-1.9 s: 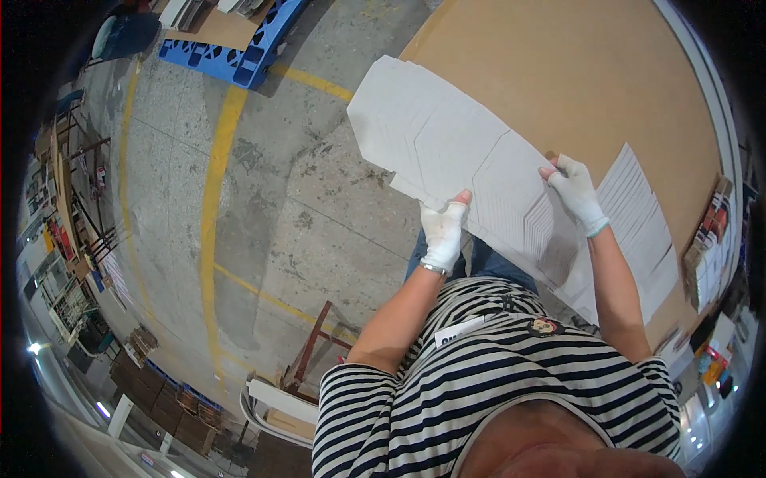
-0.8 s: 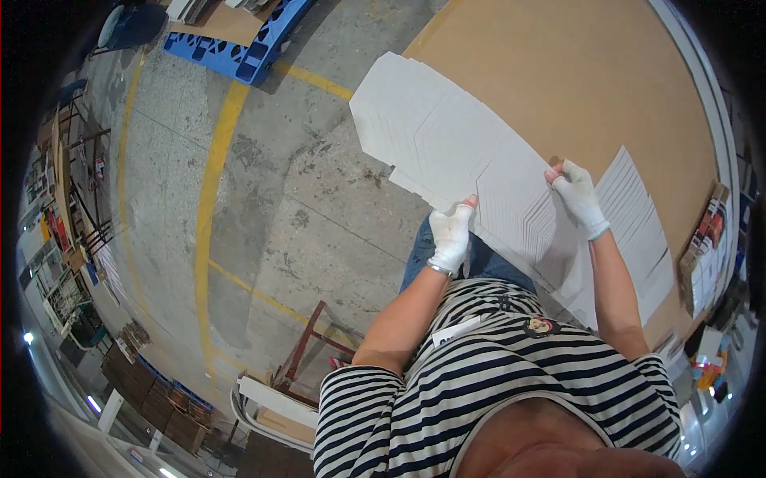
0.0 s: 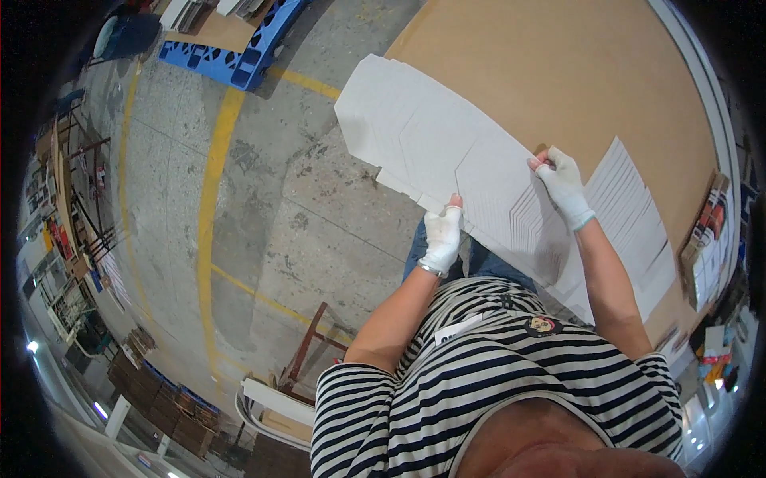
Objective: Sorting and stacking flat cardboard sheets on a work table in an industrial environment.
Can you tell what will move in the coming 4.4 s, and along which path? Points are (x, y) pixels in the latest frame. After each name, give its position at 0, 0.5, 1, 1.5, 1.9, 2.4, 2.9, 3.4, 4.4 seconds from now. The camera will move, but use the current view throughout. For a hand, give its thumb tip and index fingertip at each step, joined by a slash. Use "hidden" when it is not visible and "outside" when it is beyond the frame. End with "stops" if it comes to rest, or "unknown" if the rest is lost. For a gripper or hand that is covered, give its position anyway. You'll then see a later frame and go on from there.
fanned stack of white die-cut cardboard sheets: (481, 179) (488, 179) (493, 181) (497, 182) (500, 186) (513, 213) (545, 231) (540, 224) (587, 269)
left hand: (458, 197)/(459, 215) (460, 194)/(458, 198) (461, 186)/(448, 182) (466, 195)/(454, 190) (471, 202)/(452, 189) (473, 211)/(466, 185) (477, 246)/(503, 216) (499, 231)/(494, 212) (563, 294)/(560, 278)
right hand: (532, 162)/(539, 167) (527, 156)/(534, 160) (541, 164)/(546, 168) (539, 162)/(544, 166) (552, 165)/(553, 162) (547, 163)/(542, 162) (607, 255)/(627, 235) (636, 211)/(652, 195) (591, 293)/(607, 269)

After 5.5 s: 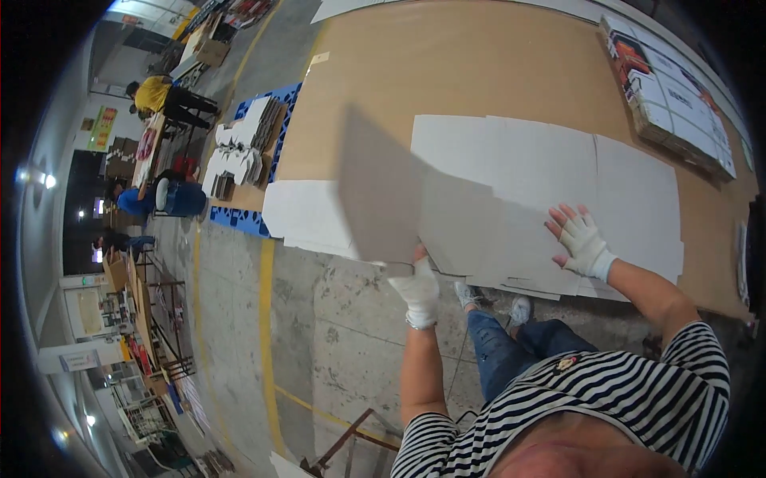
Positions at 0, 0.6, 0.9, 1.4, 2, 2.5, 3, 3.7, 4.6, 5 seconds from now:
fanned stack of white die-cut cardboard sheets: (437, 221) (430, 228) (403, 227) (416, 213) (437, 226) (426, 222) (393, 228) (372, 219) stops
left hand: (418, 247)/(409, 238) (415, 246)/(406, 240) (398, 231)/(401, 233) (402, 230)/(398, 229) (392, 245)/(375, 237) (403, 248)/(399, 243) (404, 285)/(399, 255) (353, 244)/(339, 262) (357, 242)/(353, 245) (359, 242)/(352, 247)
right hand: (557, 261)/(550, 222) (559, 258)/(549, 220) (566, 250)/(557, 215) (574, 254)/(565, 216) unknown

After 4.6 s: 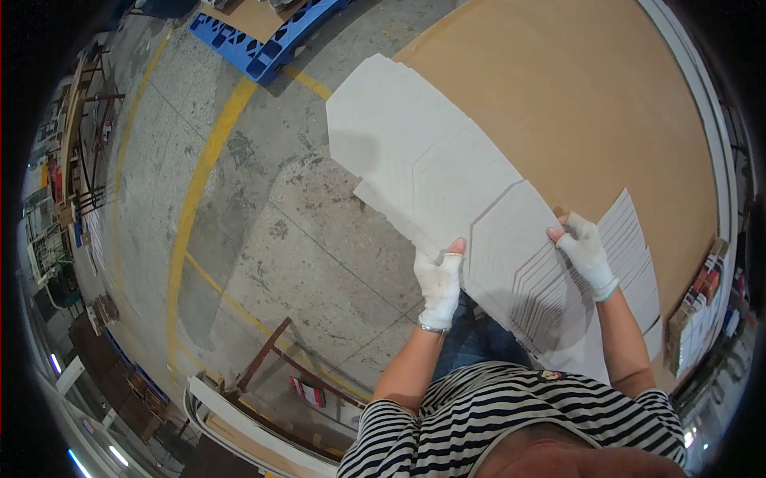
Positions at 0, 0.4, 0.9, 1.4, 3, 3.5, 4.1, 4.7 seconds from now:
fanned stack of white die-cut cardboard sheets: (500, 229) (498, 229) (500, 229) (502, 237) (506, 246) (507, 248) (512, 254) (510, 254)
left hand: (462, 242)/(442, 226) (463, 242)/(438, 228) (478, 258)/(462, 245) (471, 257)/(461, 247) (483, 267)/(467, 252) (483, 268)/(457, 249) (476, 269)/(438, 248) (488, 271)/(446, 250)
right hand: (552, 231)/(557, 236) (554, 231)/(561, 238) (560, 230)/(565, 223) (554, 235)/(560, 233) (561, 243)/(564, 238) (560, 243)/(562, 236) (565, 253)/(568, 259) (563, 253)/(566, 249)

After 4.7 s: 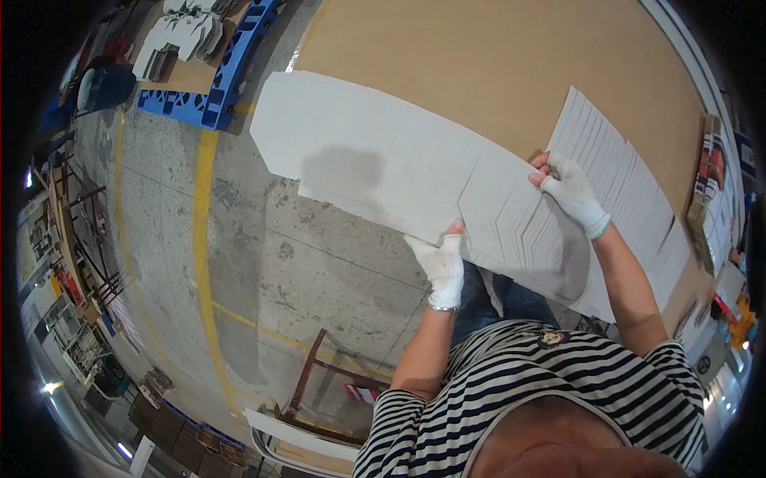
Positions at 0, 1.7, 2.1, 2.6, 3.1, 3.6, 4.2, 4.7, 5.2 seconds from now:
fanned stack of white die-cut cardboard sheets: (479, 197) (485, 199) (487, 202) (519, 229) (550, 238) (537, 230) (544, 232) (525, 224) (510, 210)
left hand: (460, 221)/(417, 215) (469, 226)/(426, 217) (473, 228)/(422, 218) (467, 236)/(456, 213) (484, 264)/(497, 223) (512, 251)/(499, 224) (515, 264)/(505, 241) (511, 271)/(513, 255) (534, 268)/(528, 286)
right hand: (534, 177)/(537, 173) (538, 182)/(542, 173) (545, 184)/(548, 169) (542, 191)/(541, 175) (644, 218)/(663, 206) (614, 280)/(630, 252) (603, 289)/(618, 265) (623, 149)/(619, 128) (643, 155)/(643, 155)

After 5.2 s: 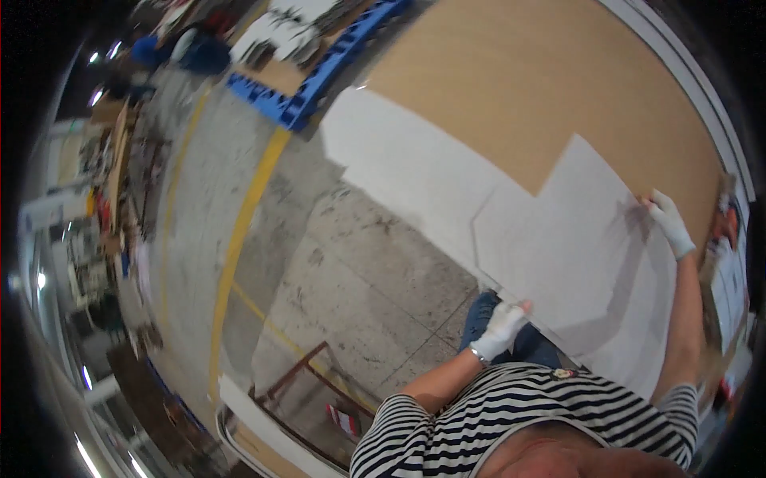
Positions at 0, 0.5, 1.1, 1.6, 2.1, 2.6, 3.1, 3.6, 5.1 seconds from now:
fanned stack of white die-cut cardboard sheets: (509, 245) (501, 228) (504, 226) (505, 223) (505, 224) (499, 223) (483, 217) (486, 223) (494, 237)
left hand: (524, 302)/(516, 320) (531, 304)/(534, 308) (533, 304)/(535, 312) (535, 305)/(536, 313) (535, 305)/(539, 311) (517, 309)/(522, 304) (406, 177)/(376, 162) (414, 218)/(400, 194) (385, 209)/(386, 218)
right hand: (641, 203)/(643, 205) (626, 219)/(627, 211) (607, 263)/(608, 247) (598, 271)/(609, 257) (589, 263)/(587, 260) (582, 256)/(589, 259) (590, 264)/(592, 262) (588, 262)/(587, 261) (569, 263)/(578, 263)

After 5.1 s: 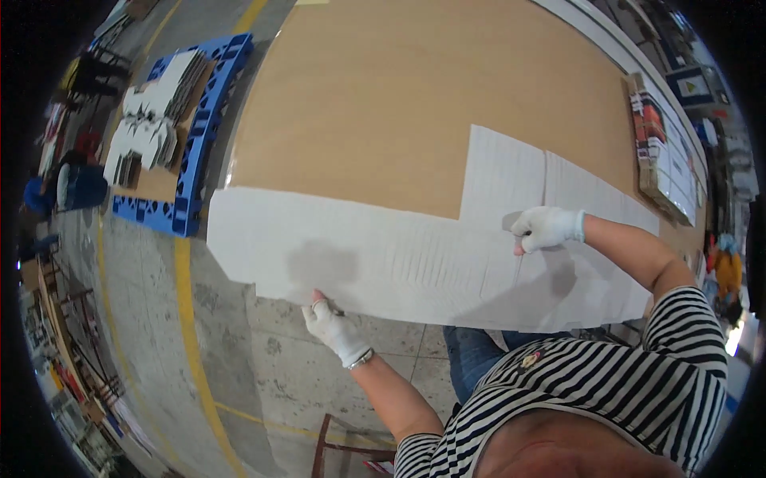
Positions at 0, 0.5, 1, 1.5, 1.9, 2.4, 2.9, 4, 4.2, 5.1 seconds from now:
fanned stack of white die-cut cardboard sheets: (437, 269) (450, 277) (450, 278) (435, 267) (429, 257) (383, 252) (365, 255) (361, 250) (362, 250) (347, 260)
left hand: (316, 292)/(321, 300) (308, 299)/(309, 285) (305, 297)/(306, 284) (309, 291)/(312, 278) (307, 285)/(317, 279) (307, 287)/(306, 276) (316, 280)/(309, 280) (321, 270)/(319, 266) (319, 271)/(317, 267) (295, 277)/(276, 286)
right hand: (522, 254)/(529, 248) (512, 257)/(515, 241) (553, 178)/(540, 166) (552, 156)/(555, 151) (541, 144)/(542, 143) (381, 189)/(366, 162) (336, 189)/(323, 164) (382, 219)/(388, 210) (384, 220)/(390, 215) (290, 185)/(290, 163)

